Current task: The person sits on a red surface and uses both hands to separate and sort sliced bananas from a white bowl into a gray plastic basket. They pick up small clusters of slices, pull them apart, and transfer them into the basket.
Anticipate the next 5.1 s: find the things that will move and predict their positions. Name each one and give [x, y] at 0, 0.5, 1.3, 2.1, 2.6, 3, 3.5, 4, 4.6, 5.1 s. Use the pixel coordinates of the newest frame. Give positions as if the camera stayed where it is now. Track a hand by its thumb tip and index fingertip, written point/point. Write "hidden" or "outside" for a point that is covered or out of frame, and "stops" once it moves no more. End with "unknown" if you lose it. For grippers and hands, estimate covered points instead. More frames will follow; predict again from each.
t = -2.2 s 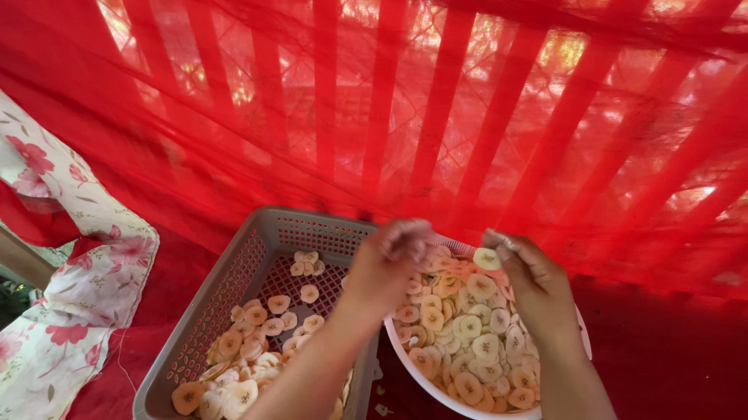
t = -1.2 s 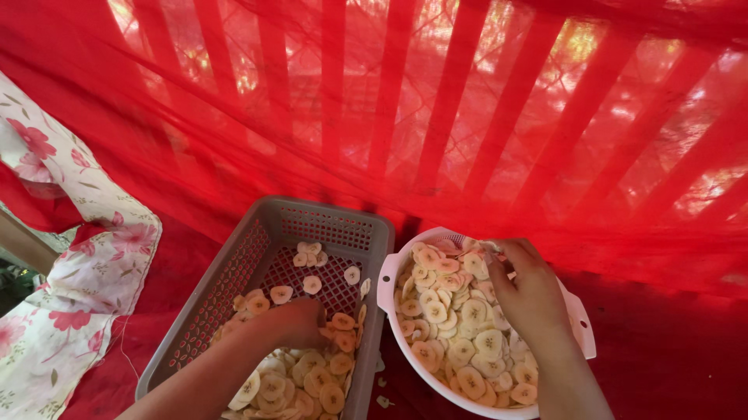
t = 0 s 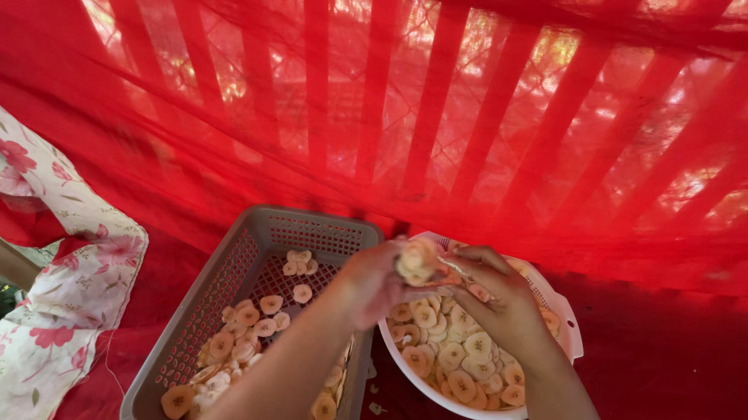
small bunch of banana slices: [417, 261] [446, 274] [445, 259] [439, 261] [443, 269] [443, 266] [452, 269] [447, 262] [450, 264] [454, 267]
left hand: [401, 238]/[424, 246] [436, 256]/[454, 248] [435, 255]/[450, 244] [429, 259]/[446, 247] [444, 272]/[458, 256] [443, 270]/[455, 253] [448, 277]/[461, 259] [446, 267]/[454, 251] [443, 264]/[457, 257] [448, 273]/[463, 259]
right hand: [450, 293]/[444, 256] [450, 287]/[450, 257] [481, 260]/[474, 249] [503, 260]/[498, 258] [464, 279]/[453, 259] [497, 250]/[499, 239] [474, 270]/[470, 258] [500, 250]/[500, 240] [488, 266]/[482, 248] [459, 277]/[465, 251]

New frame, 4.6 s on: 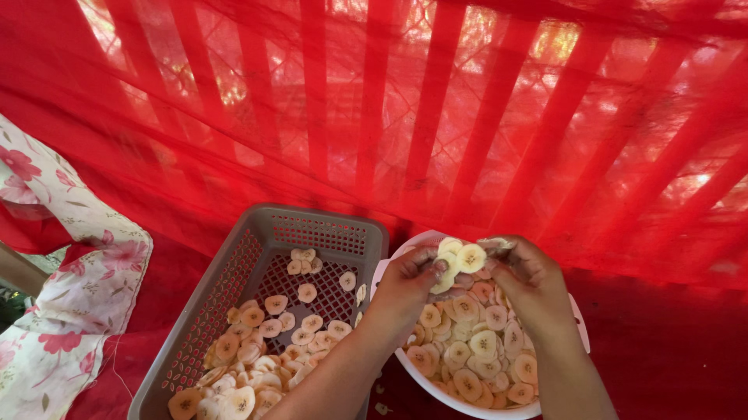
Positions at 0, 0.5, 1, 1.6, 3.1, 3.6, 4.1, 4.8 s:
left hand: [444, 262]/[458, 255] [449, 272]/[464, 257] [435, 258]/[450, 260] [436, 258]/[445, 256] [441, 266]/[450, 258] [443, 263]/[449, 256] [431, 258]/[446, 244] [440, 274]/[446, 243]
right hand: [489, 264]/[483, 246] [461, 275]/[466, 249] [460, 287]/[460, 260] [462, 274]/[470, 251] [465, 277]/[464, 258] [505, 272]/[497, 247] [488, 270]/[480, 256] [455, 288]/[456, 264]

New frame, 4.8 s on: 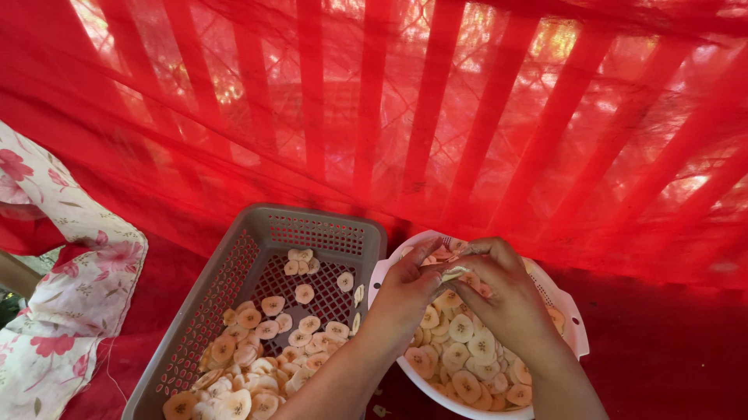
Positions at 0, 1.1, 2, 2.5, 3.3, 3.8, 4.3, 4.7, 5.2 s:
small bunch of banana slices: [452, 274] [435, 263] hidden hidden hidden hidden hidden hidden hidden
large bunch of banana slices: hidden hidden hidden [324, 374] [320, 283] [432, 288] [438, 275] [449, 296] [448, 297]
left hand: [437, 275]/[444, 242] [426, 259]/[415, 236] [324, 355]/[295, 348] [305, 417]/[319, 366] [318, 264]/[333, 267] [431, 265]/[438, 254] [421, 257]/[439, 248] [445, 293]/[454, 270] [444, 302]/[456, 281]
right hand: [453, 289]/[453, 264] [482, 257]/[490, 249] [499, 260]/[495, 239] [495, 256]/[494, 239] [484, 256]/[483, 244] [447, 296]/[438, 271] [497, 251]/[499, 234] [468, 271]/[460, 246] [458, 291]/[456, 273]

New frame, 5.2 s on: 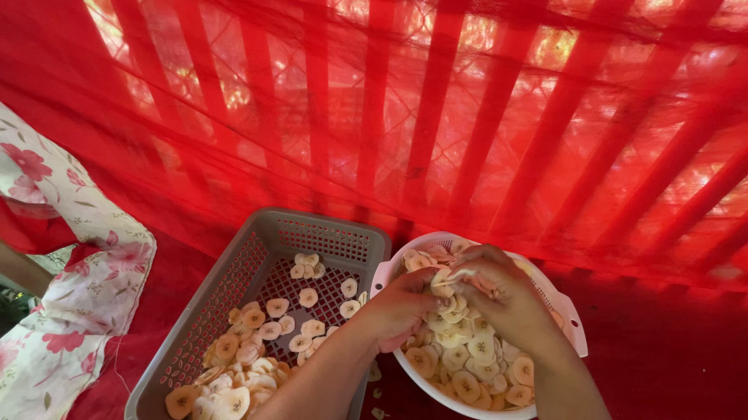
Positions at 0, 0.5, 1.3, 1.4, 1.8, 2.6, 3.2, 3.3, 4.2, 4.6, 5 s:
large bunch of banana slices: [448, 297] [445, 289] [452, 304] [449, 300] [441, 291] [442, 283] [443, 288] [443, 288] [436, 278] [432, 283] [441, 300]
left hand: [444, 302]/[456, 282] [438, 287]/[447, 261] [448, 302]/[458, 272] [446, 300]/[457, 271] [433, 298]/[434, 245] [427, 295]/[423, 235] [434, 291]/[438, 241] [437, 291]/[439, 243] [430, 273]/[425, 238] [437, 277]/[434, 242] [446, 293]/[453, 272]
right hand: [457, 291]/[455, 273] [473, 265]/[466, 253] [450, 280]/[450, 264] [462, 273]/[459, 260] [461, 269]/[461, 252] [490, 258]/[495, 244] [455, 285]/[451, 271] [457, 282]/[452, 271] [469, 267]/[464, 255] [498, 252]/[490, 244] [454, 290]/[448, 258]

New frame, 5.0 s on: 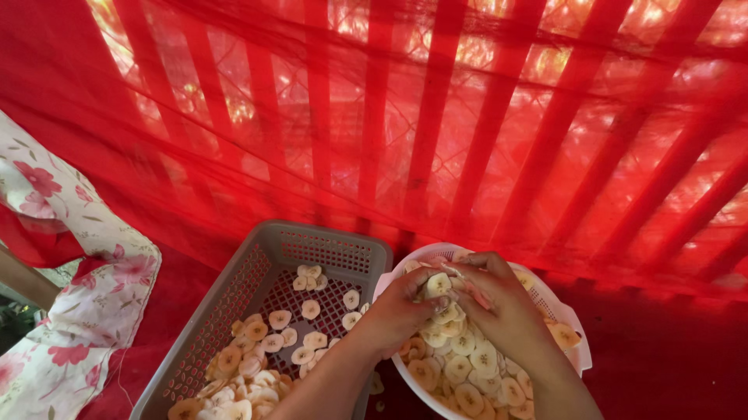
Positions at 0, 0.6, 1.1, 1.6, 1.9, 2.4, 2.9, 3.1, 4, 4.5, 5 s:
left hand: [447, 299]/[454, 278] [449, 306]/[457, 284] [435, 297]/[448, 270] [440, 296]/[450, 272] [444, 289]/[451, 275] [443, 287]/[451, 273] [437, 282]/[446, 278] [440, 285]/[446, 283] [439, 284]/[445, 283] [445, 291]/[451, 289] [431, 276]/[444, 276]
right hand: [454, 296]/[448, 264] [451, 297]/[453, 279] [483, 266]/[482, 256] [461, 292]/[450, 275] [465, 281]/[459, 263] [504, 256]/[505, 246] [459, 294]/[444, 273] [461, 297]/[445, 275] [463, 289]/[455, 267] [459, 284]/[461, 270] [456, 285]/[452, 271]

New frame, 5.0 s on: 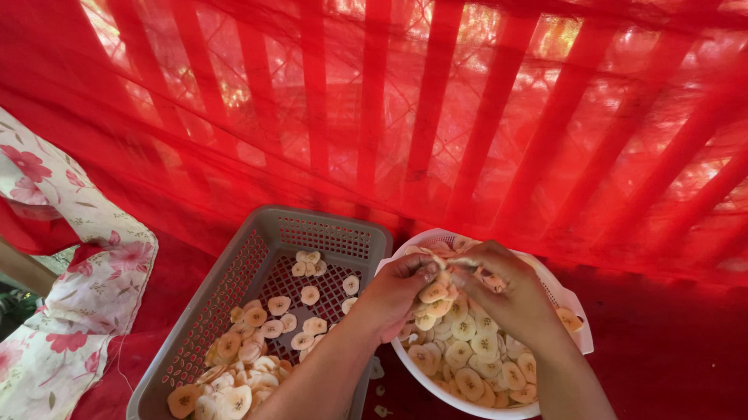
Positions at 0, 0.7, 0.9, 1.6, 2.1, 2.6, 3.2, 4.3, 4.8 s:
large bunch of banana slices: [435, 296] [447, 287] [444, 284] [429, 261] [436, 263] [449, 277] [455, 284] [447, 277] [445, 276]
left hand: [431, 268]/[444, 268] [434, 273]/[445, 252] [437, 280]/[441, 248] [429, 264]/[427, 232] [441, 286]/[450, 251] [449, 287]/[455, 252] [447, 284]/[455, 262] [449, 277]/[449, 256] [446, 276]/[448, 248]
right hand: [456, 277]/[452, 263] [471, 263]/[467, 253] [483, 253]/[483, 247] [453, 282]/[452, 252] [449, 281]/[451, 253] [457, 285]/[465, 247] [471, 262]/[465, 248] [517, 235]/[510, 235] [513, 241]/[502, 238]

